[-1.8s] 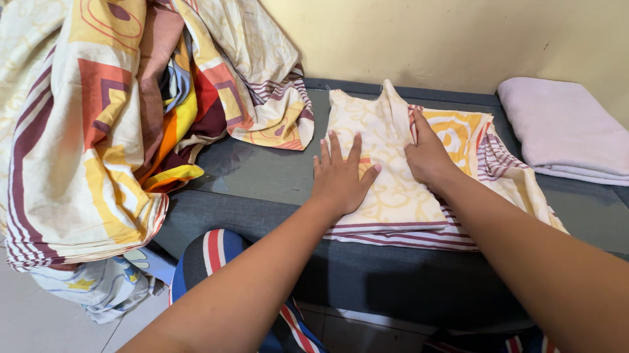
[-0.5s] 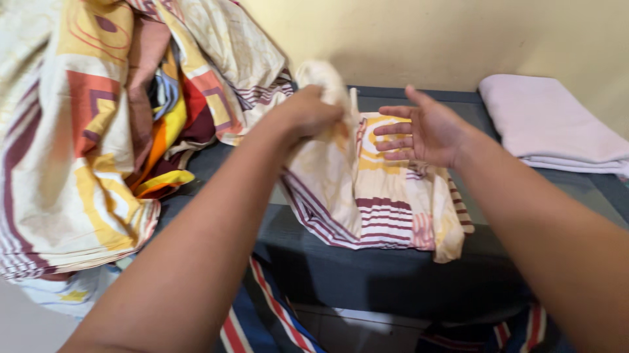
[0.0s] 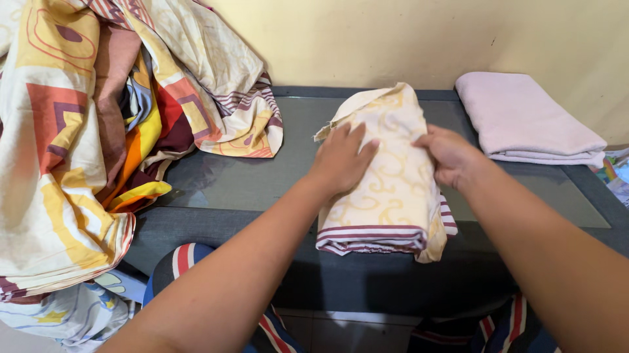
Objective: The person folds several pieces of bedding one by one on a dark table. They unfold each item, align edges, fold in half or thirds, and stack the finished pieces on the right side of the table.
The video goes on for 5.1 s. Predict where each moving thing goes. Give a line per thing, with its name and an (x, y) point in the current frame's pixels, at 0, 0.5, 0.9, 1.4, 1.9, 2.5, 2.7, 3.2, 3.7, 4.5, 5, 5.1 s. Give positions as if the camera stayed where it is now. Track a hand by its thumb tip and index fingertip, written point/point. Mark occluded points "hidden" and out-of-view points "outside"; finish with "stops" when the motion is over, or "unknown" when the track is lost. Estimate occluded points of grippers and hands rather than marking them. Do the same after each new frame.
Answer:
cream swirl-patterned sheet with maroon stripes: (385, 176) (391, 182) (392, 181) (393, 185) (392, 182) (407, 191) (421, 191) (457, 181) (571, 187) outside (553, 212) (559, 208)
left hand: (380, 145)/(365, 125) (391, 177)/(367, 143) (379, 118)/(376, 105) (376, 113)/(350, 110) (346, 127)/(324, 123) (381, 156)/(383, 170) (389, 157)/(406, 169) (428, 140)/(432, 145) (533, 141)/(536, 143) (583, 116)/(583, 127) (527, 161)/(525, 173) (548, 145)/(547, 162)
right hand: (412, 143)/(401, 129) (405, 148)/(423, 118) (401, 159)/(410, 133) (419, 149)/(434, 130) (435, 142)/(442, 141) (431, 162)/(418, 173) (450, 158)/(430, 169) (494, 176)/(469, 163) outside/(599, 169) outside (605, 177)/(581, 186) (615, 171)/(588, 175)

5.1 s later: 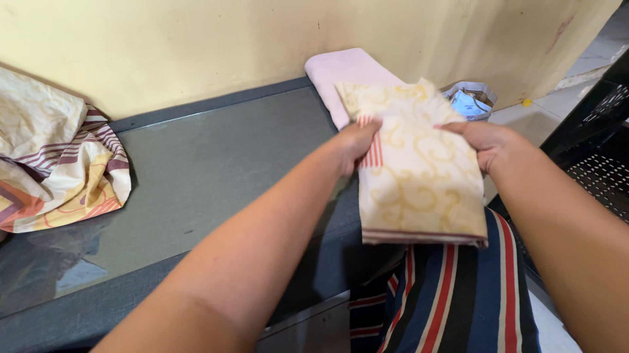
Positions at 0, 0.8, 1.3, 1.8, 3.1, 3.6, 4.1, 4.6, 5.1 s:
cream swirl-patterned sheet with maroon stripes: (418, 165) (411, 155) (413, 152) (408, 157) (384, 181) (225, 308) stops
cream sheet with maroon stripes and red leaf squares: (49, 157) (49, 157) (49, 157) (49, 157) (49, 157) (49, 157) (49, 157) (49, 157) outside
left hand: (380, 119)/(389, 132) (348, 146)/(346, 153) (363, 139)/(347, 145) (336, 151)/(317, 155) (380, 179)/(342, 141) (326, 188)/(291, 158) (107, 181)/(72, 159) outside outside
right hand: (435, 125)/(422, 133) (467, 118)/(450, 123) (463, 143)/(451, 146) (478, 133)/(467, 139) (415, 133)/(426, 117) (403, 142)/(415, 124) (221, 129)/(233, 110) (79, 147)/(97, 120) outside/(15, 127)

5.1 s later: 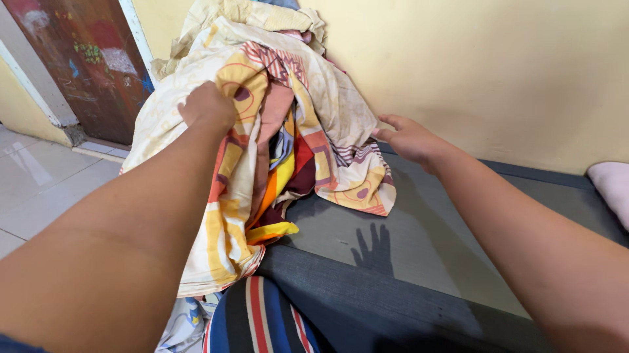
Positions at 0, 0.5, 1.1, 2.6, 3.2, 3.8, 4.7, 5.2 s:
cream sheet with maroon stripes and red leaf squares: (221, 142) (224, 148) (290, 197) (463, 239) (441, 247) (450, 198) (458, 198) (442, 245)
left hand: (236, 99)/(207, 84) (298, 103)/(294, 81) (290, 93)/(263, 68) (377, 108)/(386, 117) (364, 105)/(377, 116) (354, 20)/(378, 38) (347, 22)/(362, 24) (325, 120)/(321, 125)
right hand: (374, 132)/(380, 119) (362, 91)/(334, 121) (393, 130)/(373, 126) outside (618, 196)/(619, 206) outside outside (622, 169)/(597, 167)

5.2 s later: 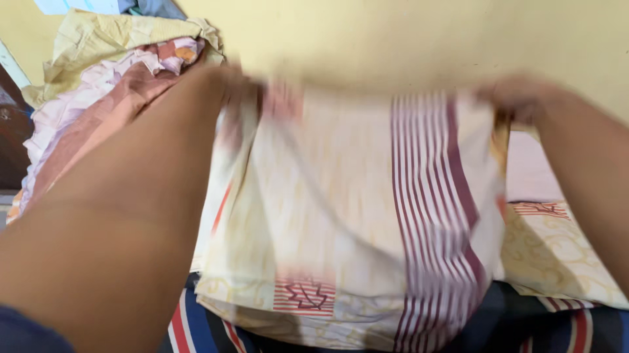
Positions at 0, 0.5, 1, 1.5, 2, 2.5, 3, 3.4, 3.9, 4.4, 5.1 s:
cream sheet with maroon stripes and red leaf squares: (354, 211) (385, 46) (365, 192) (356, 221) (367, 229) (372, 238) (377, 214) (370, 232) (361, 233) stops
left hand: (224, 114)/(223, 120) (234, 54)/(237, 46) (249, 211)/(252, 208) (212, 227)/(198, 233) (281, 174)/(261, 161) (283, 140)/(261, 138) (285, 107)/(289, 111) (273, 120)/(248, 101) (301, 173)/(278, 152) (294, 177)/(277, 159) (271, 150)/(258, 146)
right hand: (469, 117)/(456, 119) (559, 54)/(530, 51) (501, 203)/(489, 198) (541, 238)/(534, 248) (466, 194)/(468, 189) (453, 154)/(455, 166) (478, 115)/(478, 118) (475, 119)/(473, 116) (462, 155)/(470, 158) (459, 196)/(461, 199) (438, 178)/(456, 183)

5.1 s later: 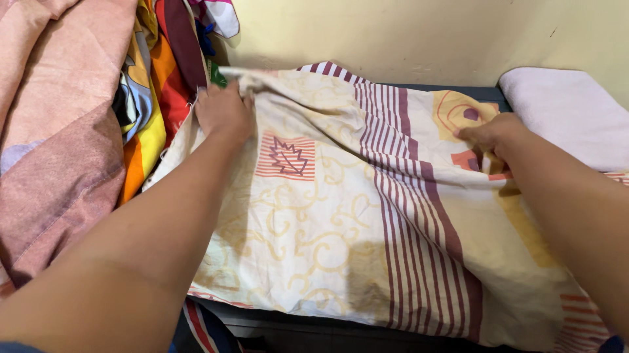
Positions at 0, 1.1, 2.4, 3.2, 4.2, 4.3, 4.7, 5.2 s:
cream sheet with maroon stripes and red leaf squares: (369, 201) (385, 194) (389, 199) (372, 192) (352, 206) (351, 206) (347, 198) (347, 192)
left hand: (252, 98)/(236, 92) (439, 103)/(426, 68) (278, 64)/(239, 28) (205, 176)/(175, 169) (189, 237)/(142, 207) (181, 245)/(133, 217) (151, 195)/(134, 197) (33, 120)/(89, 126)
right hand: (461, 133)/(482, 140) (523, 51)/(494, 39) (528, 109)/(519, 122) (569, 224)/(581, 220) (514, 276)/(508, 262) (531, 267)/(519, 251) (578, 242)/(561, 220) outside

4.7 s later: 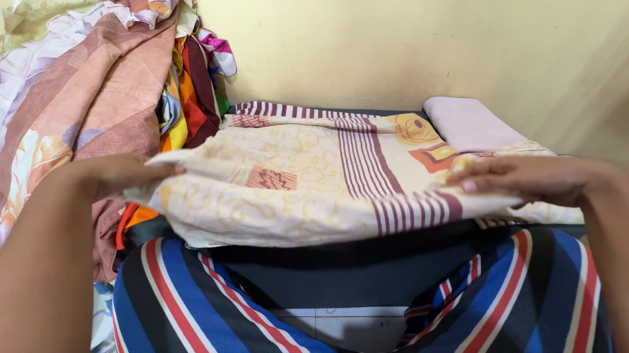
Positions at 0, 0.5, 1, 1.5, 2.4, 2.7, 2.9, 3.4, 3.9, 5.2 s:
cream sheet with maroon stripes and red leaf squares: (324, 178) (324, 171) (345, 158) (345, 163) (342, 174) (338, 175) (338, 175) (349, 175) (351, 172) (389, 173)
left hand: (181, 172)/(160, 182) (121, 109)/(145, 120) (169, 94)/(200, 113) (220, 141)/(217, 144) (269, 154)/(254, 138) (262, 154)/(248, 138) (256, 149)/(247, 138) (216, 177)/(208, 209) (240, 148)/(234, 146) (301, 169)/(280, 173)
right hand: (472, 190)/(466, 183) (517, 163)/(509, 165) (473, 131)/(464, 145) (453, 127)/(456, 124) (389, 162)/(399, 148) (391, 161)/(402, 149) (388, 162)/(398, 151) (312, 169)/(318, 151) (308, 172)/(314, 156) (332, 166)/(336, 150)

